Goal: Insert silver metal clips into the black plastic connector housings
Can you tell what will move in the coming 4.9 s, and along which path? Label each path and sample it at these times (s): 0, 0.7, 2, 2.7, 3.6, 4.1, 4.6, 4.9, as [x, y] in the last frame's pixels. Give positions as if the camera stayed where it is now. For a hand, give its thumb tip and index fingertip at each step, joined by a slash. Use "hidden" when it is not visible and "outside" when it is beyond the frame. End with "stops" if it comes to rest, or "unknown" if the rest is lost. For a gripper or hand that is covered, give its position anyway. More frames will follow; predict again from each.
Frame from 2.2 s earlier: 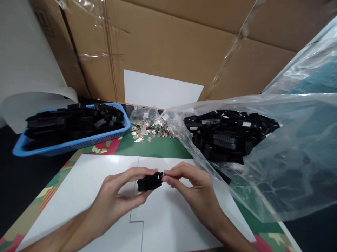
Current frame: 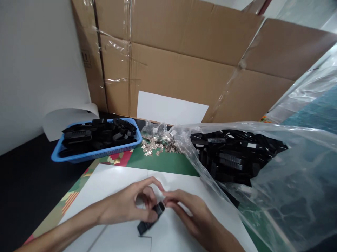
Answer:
black plastic connector housing: [151, 218] [152, 179] [154, 197] [155, 199] [156, 202] [157, 204] stops
left hand: [160, 216]/[167, 196] [153, 171]/[159, 173] [157, 200]/[162, 190] [155, 206]/[162, 194] [152, 207]/[163, 192] [152, 211]/[165, 193] [153, 212]/[165, 195] [154, 212]/[166, 196]
right hand: [172, 203]/[163, 192] [169, 166]/[165, 167] [175, 203]/[161, 183] [168, 195]/[165, 191] [167, 193]/[166, 197] [168, 195]/[168, 200] [167, 197]/[167, 201] [168, 199]/[167, 201]

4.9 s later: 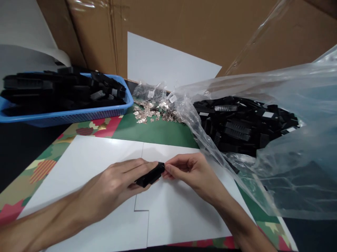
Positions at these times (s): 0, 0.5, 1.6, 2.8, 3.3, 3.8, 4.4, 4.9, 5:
black plastic connector housing: [151, 175] [151, 176] [150, 159] [64, 82] hidden hidden hidden hidden hidden
small white label: hidden hidden hidden hidden hidden [156, 231] [157, 186] stops
left hand: [147, 182]/[161, 166] [144, 185]/[160, 166] [156, 156]/[152, 167] [82, 86]/[81, 79] [66, 58]/[60, 39] [149, 192]/[150, 181] [149, 190]/[155, 181] [145, 190]/[158, 179] [145, 194]/[165, 178]
right hand: [163, 169]/[162, 170] [162, 169]/[162, 172] [171, 168]/[161, 153] [191, 181]/[188, 168] [151, 222]/[150, 214] [167, 219]/[159, 230] [167, 188]/[157, 181] [165, 177]/[158, 165] [174, 143]/[169, 139]

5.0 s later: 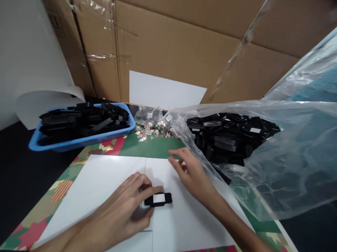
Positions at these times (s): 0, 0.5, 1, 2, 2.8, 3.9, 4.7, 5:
black plastic connector housing: [158, 200] [148, 180] [147, 178] [154, 191] [152, 191] [143, 184] [128, 166] [136, 173]
small white label: [159, 198] [149, 181] [146, 179] hidden hidden hidden hidden hidden
silver metal clip: hidden hidden [171, 169] [163, 174] [165, 180] hidden hidden hidden
left hand: [148, 208]/[165, 191] [144, 182]/[155, 170] [142, 182]/[153, 169] [155, 181]/[161, 197] [153, 203]/[166, 184] [150, 178]/[157, 180] [135, 156]/[135, 163] [144, 177]/[145, 168]
right hand: [171, 159]/[167, 154] [165, 137]/[164, 139] [174, 167]/[173, 167] [167, 182]/[162, 175] [166, 190]/[165, 161] [164, 190]/[152, 177] [161, 146]/[155, 146] [159, 170]/[153, 166]

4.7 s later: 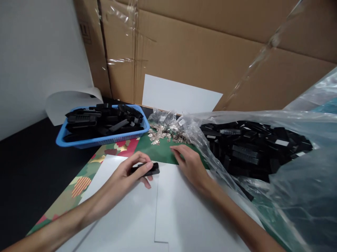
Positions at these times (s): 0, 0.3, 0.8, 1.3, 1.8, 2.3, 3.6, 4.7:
black plastic connector housing: [146, 169] [152, 177] [159, 188] [159, 185] [157, 187] [160, 193] [161, 195] [157, 173]
left hand: [153, 160]/[152, 167] [160, 183]/[161, 173] [164, 188]/[166, 178] [164, 185]/[161, 182] [160, 187]/[162, 182] [161, 196]/[169, 184] [161, 198]/[170, 185] [166, 169]/[164, 170]
right hand: [176, 152]/[169, 151] [175, 177]/[169, 171] [173, 173]/[173, 175] [174, 177]/[171, 178] [172, 177]/[165, 183] [173, 182]/[171, 185] [172, 187]/[171, 188] [172, 186]/[171, 167]

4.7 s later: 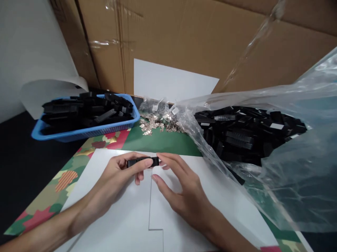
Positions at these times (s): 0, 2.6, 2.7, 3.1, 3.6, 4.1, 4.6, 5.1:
black plastic connector housing: hidden [161, 174] [164, 177] [157, 172] [157, 175] [163, 171] [161, 167] [162, 165]
small white label: hidden hidden hidden [169, 174] [162, 177] [163, 173] [161, 170] [161, 170]
left hand: [153, 158]/[152, 159] [161, 179]/[157, 168] [161, 182]/[157, 172] [160, 164]/[148, 176] [163, 169]/[152, 180] [161, 166]/[154, 175] [161, 161]/[161, 167] [159, 164]/[160, 165]

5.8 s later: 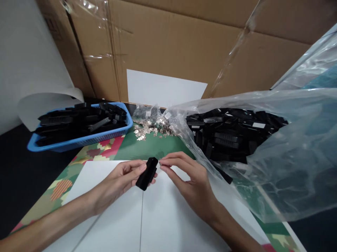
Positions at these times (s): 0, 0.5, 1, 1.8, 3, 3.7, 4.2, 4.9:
black plastic connector housing: [147, 174] [147, 178] [150, 181] [149, 180] [138, 172] [133, 166] [132, 155] [131, 157]
silver metal clip: [159, 164] [163, 170] [163, 170] [161, 175] hidden hidden hidden hidden
left hand: [146, 164]/[155, 166] [152, 167]/[159, 175] [156, 171]/[159, 184] [148, 172]/[154, 163] [147, 169]/[151, 174] [141, 162]/[145, 165] [136, 154]/[136, 151] [131, 145]/[134, 162]
right hand: [167, 166]/[160, 166] [168, 170]/[163, 158] [167, 172]/[160, 169] [160, 184]/[156, 162] [154, 181]/[146, 162] [150, 167]/[143, 150] [148, 144]/[142, 137] [148, 146]/[145, 141]

